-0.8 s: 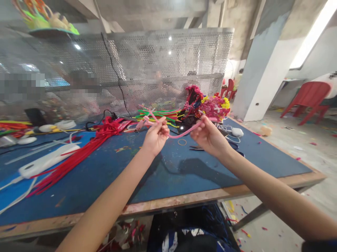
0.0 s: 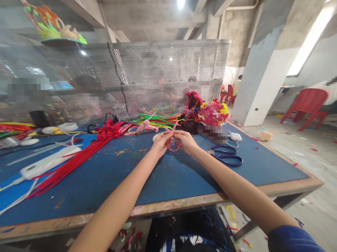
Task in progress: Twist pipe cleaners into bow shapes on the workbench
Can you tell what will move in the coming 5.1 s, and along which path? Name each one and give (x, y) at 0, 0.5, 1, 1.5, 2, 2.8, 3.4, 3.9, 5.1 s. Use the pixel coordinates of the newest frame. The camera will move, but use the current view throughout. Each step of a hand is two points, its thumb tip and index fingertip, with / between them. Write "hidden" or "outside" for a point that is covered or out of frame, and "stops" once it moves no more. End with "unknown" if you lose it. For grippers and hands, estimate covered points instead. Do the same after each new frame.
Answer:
pink pipe cleaner: (173, 150) (174, 149) (174, 148) (174, 148) (174, 140) (174, 139) (170, 135) (174, 135) (177, 134)
left hand: (174, 132)/(171, 132) (175, 133)/(174, 131) (174, 132)/(172, 130) (175, 133)/(174, 133) (175, 131)/(175, 133) (174, 131)/(174, 132) (163, 129)/(165, 131) (174, 132)/(173, 132) (177, 134)/(176, 133)
right hand: (172, 134)/(171, 133) (175, 132)/(176, 131) (173, 133)/(172, 131) (174, 133)/(175, 133) (175, 131)/(177, 134) (176, 130)/(177, 131) (181, 128)/(183, 129) (174, 132)/(176, 131) (174, 134)/(177, 134)

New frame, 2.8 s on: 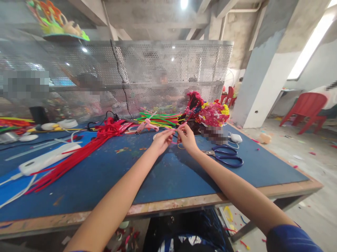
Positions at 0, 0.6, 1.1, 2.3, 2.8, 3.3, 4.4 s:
left hand: (175, 131)/(175, 132) (164, 129)/(166, 130) (175, 131)/(174, 132) (178, 133)/(177, 133) (173, 130)/(172, 131) (169, 127)/(170, 130) (170, 129)/(171, 130)

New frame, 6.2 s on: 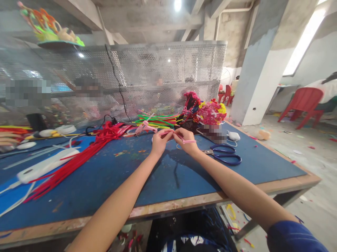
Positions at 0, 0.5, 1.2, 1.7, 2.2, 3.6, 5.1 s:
pink pipe cleaner: (181, 138) (179, 135) (166, 140) (165, 140) (167, 139) (177, 144) (178, 147)
left hand: (174, 132)/(174, 131) (176, 138)/(175, 136) (175, 136)/(172, 135) (176, 138)/(174, 138) (179, 140)/(176, 140) (181, 140)/(181, 143) (184, 142)/(182, 145)
right hand: (174, 135)/(174, 137) (175, 138)/(175, 135) (173, 137)/(174, 138) (173, 138)/(175, 139) (178, 140)/(177, 141) (208, 140)/(209, 128) (208, 139)/(206, 127)

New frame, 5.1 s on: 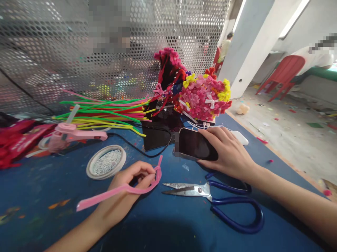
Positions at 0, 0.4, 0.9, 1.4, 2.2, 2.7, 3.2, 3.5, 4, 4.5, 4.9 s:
pink pipe cleaner: (140, 191) (135, 191) (123, 189) (128, 186) (131, 184) (135, 178) (134, 187) (134, 187) (138, 184) (143, 180) (137, 179)
left hand: (154, 174)/(152, 176) (154, 167)/(148, 165) (147, 165)/(138, 167) (148, 167)/(139, 166) (153, 177)/(148, 175) (150, 165)/(151, 170) (150, 171)/(150, 173) (153, 172)/(155, 175) (150, 173)/(147, 169) (151, 168)/(155, 163) (150, 168)/(155, 173)
right hand: (200, 156)/(198, 130) (173, 163)/(169, 157) (152, 171)/(147, 171) (149, 165)/(148, 171) (152, 164)/(155, 167) (151, 159)/(157, 163) (149, 161)/(150, 164) (149, 166)/(152, 159) (150, 170)/(150, 174) (159, 169)/(154, 169) (158, 171)/(151, 169)

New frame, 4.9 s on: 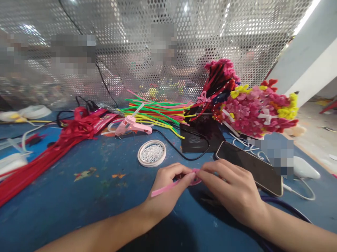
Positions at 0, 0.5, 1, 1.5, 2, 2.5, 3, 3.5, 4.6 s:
pink pipe cleaner: (183, 179) (184, 182) (183, 178) (182, 175) (185, 180) (180, 186) (183, 187) (183, 189) (183, 185)
left hand: (195, 173)/(199, 179) (194, 173)/(194, 184) (192, 171)/(190, 167) (188, 165)/(187, 164) (193, 171)/(189, 167) (192, 175)/(189, 171) (190, 177)/(195, 176) (188, 177)/(194, 165) (191, 175)/(197, 177)
right hand: (205, 179)/(196, 175) (201, 179)/(197, 176) (201, 171)/(198, 170) (208, 179)/(206, 160) (216, 189)/(208, 178) (198, 175)/(196, 177) (199, 178)/(198, 181) (202, 178)/(202, 182) (209, 177)/(210, 160)

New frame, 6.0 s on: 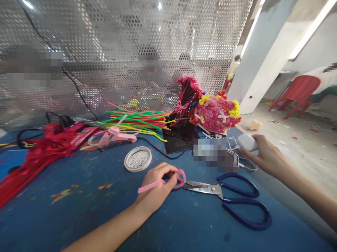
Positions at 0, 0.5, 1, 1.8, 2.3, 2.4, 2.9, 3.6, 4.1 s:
pink pipe cleaner: (170, 180) (170, 181) (170, 182) (171, 182) (171, 183) (171, 183) (185, 158) (187, 162) (187, 161)
white earbuds case: (246, 142) (238, 150) (219, 141) (197, 131) (189, 130) (190, 132) (189, 142) (189, 145) (192, 145)
white charging cable: (231, 144) (231, 144) (231, 144) (231, 144) (231, 144) (231, 144) (238, 141) (238, 141) (236, 140)
left hand: (177, 173)/(181, 175) (177, 174)/(181, 176) (177, 176)/(181, 178) (178, 178)/(181, 179) (178, 177)/(181, 179) (177, 176)/(181, 179) (194, 146)/(189, 138) (192, 148)/(189, 142) (192, 150)/(187, 143)
right hand: (242, 147)/(247, 141) (233, 151)/(232, 150) unknown

